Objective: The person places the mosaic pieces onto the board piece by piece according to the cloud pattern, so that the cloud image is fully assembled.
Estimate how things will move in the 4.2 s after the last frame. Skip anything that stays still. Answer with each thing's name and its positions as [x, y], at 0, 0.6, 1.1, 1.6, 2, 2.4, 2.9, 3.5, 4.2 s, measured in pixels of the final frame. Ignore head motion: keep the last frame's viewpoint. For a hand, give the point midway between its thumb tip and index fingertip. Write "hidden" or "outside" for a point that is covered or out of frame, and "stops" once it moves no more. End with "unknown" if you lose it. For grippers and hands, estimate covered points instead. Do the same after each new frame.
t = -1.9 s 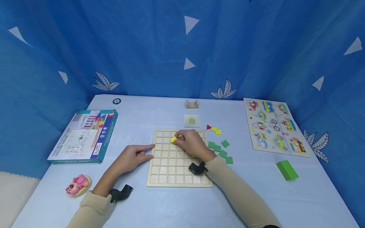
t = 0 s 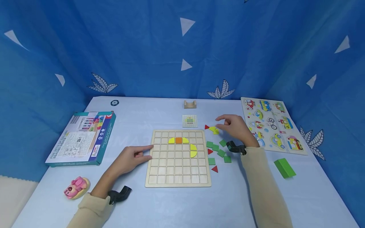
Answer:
yellow quarter-circle tile: [216, 132] [216, 132] [216, 130] [217, 130] [216, 130] [220, 130] [220, 128] [188, 139] [166, 148]
right hand: [216, 124] [219, 132] [216, 133] [219, 133] [217, 133] [221, 133] [221, 131] [188, 143] [165, 153]

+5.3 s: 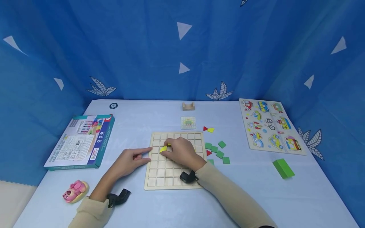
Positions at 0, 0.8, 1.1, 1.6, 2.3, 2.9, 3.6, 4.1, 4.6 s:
yellow quarter-circle tile: [211, 130] [211, 130] [211, 130] [211, 130] [211, 130] [211, 129] [210, 129] [185, 142] [172, 153]
right hand: [161, 151] [159, 152] [168, 141] [202, 122] [214, 130] [212, 132] [211, 131] [186, 143] [173, 154]

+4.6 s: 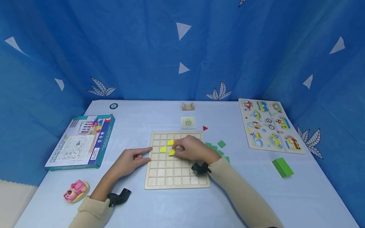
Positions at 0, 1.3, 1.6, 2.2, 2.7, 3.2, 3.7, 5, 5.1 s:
yellow quarter-circle tile: [172, 153] [164, 159] [164, 159] [163, 159] [163, 157] stops
right hand: [173, 153] [161, 161] [162, 162] [161, 162] [159, 160] [159, 160] [161, 157] [188, 136] [197, 136]

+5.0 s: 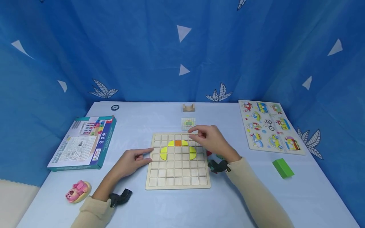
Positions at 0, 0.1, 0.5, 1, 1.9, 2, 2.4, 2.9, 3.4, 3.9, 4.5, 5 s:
green square tile: [226, 160] [226, 160] [226, 160] [226, 160] [226, 160] [225, 161] [224, 162] [222, 160] [204, 157] [181, 151] [171, 150] [171, 149]
right hand: [189, 136] [198, 137] [221, 152] [230, 160] [229, 164] [229, 164] [227, 165] [225, 163] [206, 160] [183, 154] [172, 151] [172, 151]

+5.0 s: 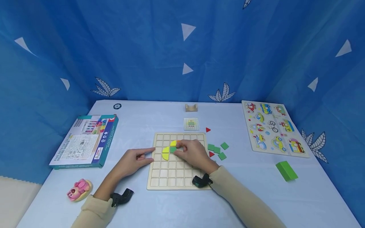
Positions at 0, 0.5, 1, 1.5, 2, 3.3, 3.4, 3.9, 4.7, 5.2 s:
green square tile: [222, 156] [222, 156] [222, 156] [222, 156] [222, 156] [222, 156] [222, 156] [223, 156] [211, 155] [189, 149]
right hand: [174, 152] [174, 151] [181, 149] [216, 158] [226, 158] [224, 160] [224, 160] [226, 160] [212, 158] [190, 152]

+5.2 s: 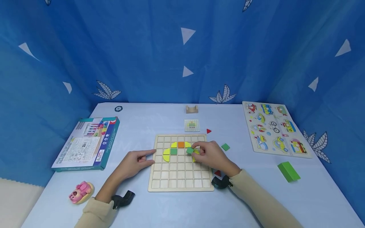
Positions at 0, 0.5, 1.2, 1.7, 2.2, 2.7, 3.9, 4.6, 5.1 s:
green square tile: [190, 151] [181, 152] stops
green square tile: [225, 147] [225, 147] [225, 147] [225, 147] [225, 147] [225, 147] [226, 146] [218, 146] [204, 151]
right hand: [191, 154] [182, 154] [181, 153] [191, 146] [221, 147] [228, 147] [228, 149] [219, 150] [204, 153]

